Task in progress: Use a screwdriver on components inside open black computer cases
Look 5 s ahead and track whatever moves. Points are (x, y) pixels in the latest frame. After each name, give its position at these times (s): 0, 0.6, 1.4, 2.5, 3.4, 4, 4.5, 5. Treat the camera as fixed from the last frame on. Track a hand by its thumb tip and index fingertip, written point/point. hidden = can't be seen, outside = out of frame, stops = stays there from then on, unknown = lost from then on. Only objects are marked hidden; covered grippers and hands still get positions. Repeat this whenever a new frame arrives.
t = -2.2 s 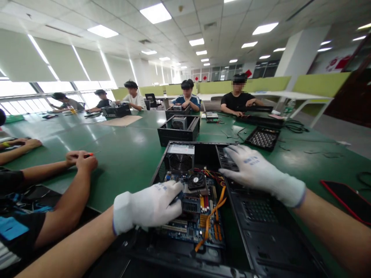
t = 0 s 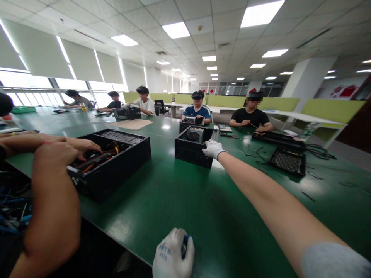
black computer case with black motherboard: (194, 145) (220, 185) (287, 263) (284, 263) stops
dark cooler fan with yellow hub: hidden (211, 175) (211, 175) (239, 221) (262, 209) (270, 203) (267, 205) (266, 204)
left hand: (187, 236)/(186, 240) (188, 242)/(187, 243) outside/(261, 272) outside outside (246, 234)/(241, 217) (229, 230)/(229, 213) (230, 226)/(230, 216)
right hand: (203, 150)/(206, 145) (249, 211)/(249, 202) outside (250, 234)/(241, 228) (268, 221)/(265, 217) (271, 207)/(268, 200) (272, 212)/(267, 203) (273, 214)/(269, 207)

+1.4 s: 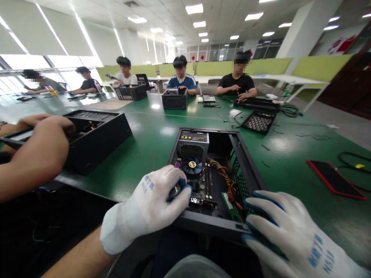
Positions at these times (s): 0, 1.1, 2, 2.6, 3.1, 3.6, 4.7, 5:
dark cooler fan with yellow hub: (192, 165) (196, 167) (217, 157) (224, 151) stops
left hand: (186, 187)/(184, 186) (192, 194)/(189, 196) (193, 194)/(190, 196) (199, 175)/(199, 166) (193, 177)/(196, 166) stops
right hand: (248, 233)/(246, 225) (202, 174)/(198, 173) (217, 164)/(218, 162) (215, 152)/(217, 149) (215, 155)/(216, 151) stops

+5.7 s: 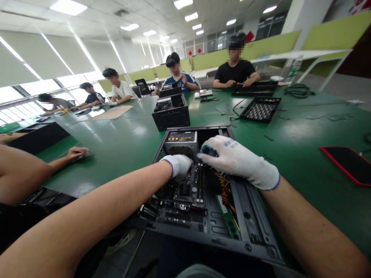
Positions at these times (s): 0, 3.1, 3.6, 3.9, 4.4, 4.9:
black computer case with green motherboard: (171, 113) (166, 140) (171, 172) (173, 190) (182, 194) (182, 194)
turquoise cooler fan: hidden (157, 135) (157, 135) (157, 135) (175, 176) (175, 174)
left hand: (185, 178)/(191, 169) (132, 217)/(140, 212) (152, 195)/(151, 200) (161, 225)/(155, 233) stops
right hand: (198, 156)/(203, 151) (164, 147)/(172, 144) (176, 210)/(188, 206) (178, 248)/(187, 242) (171, 190)/(165, 166) (192, 173)/(194, 171)

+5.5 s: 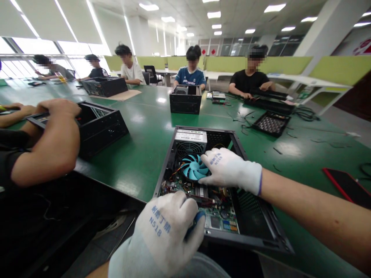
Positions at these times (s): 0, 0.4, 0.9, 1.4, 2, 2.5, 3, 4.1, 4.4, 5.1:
turquoise cooler fan: (195, 168) (193, 167) (197, 166) (210, 161) (214, 157) (219, 154) (221, 154) stops
left hand: (198, 214)/(191, 222) (197, 213)/(191, 222) (198, 213)/(191, 221) (198, 213)/(191, 222) (198, 212)/(192, 219) (202, 210)/(207, 200) (195, 178)/(198, 168) stops
right hand: (200, 182)/(205, 165) (189, 183)/(197, 162) (193, 181)/(202, 160) (207, 175)/(217, 155) (209, 156)/(218, 152) (213, 158)/(219, 152) (215, 156)/(219, 152) (216, 160)/(219, 152) stops

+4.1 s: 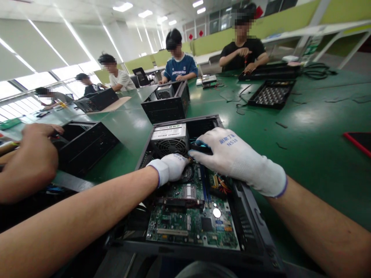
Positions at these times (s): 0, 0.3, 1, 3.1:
left hand: (183, 175)/(190, 166) (183, 175)/(190, 165) (184, 177)/(187, 167) (193, 175)/(191, 165)
right hand: (191, 154)/(198, 144) (192, 154)/(198, 143) (191, 154)/(198, 145) (221, 153)/(227, 129)

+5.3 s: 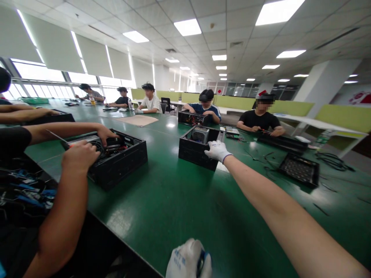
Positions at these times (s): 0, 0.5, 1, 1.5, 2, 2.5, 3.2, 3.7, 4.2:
black computer case with red-centred fan: (201, 147) (219, 177) (273, 233) (286, 240) (290, 241) (289, 242) (291, 249) (286, 247) (287, 249)
left hand: (208, 261)/(207, 249) (205, 256)/(205, 261) outside (263, 244)/(249, 244) (257, 243)/(243, 240) (259, 253)/(246, 250) (264, 266)/(251, 261) stops
right hand: (206, 151)/(209, 146) (223, 188)/(232, 186) outside outside outside outside outside outside outside

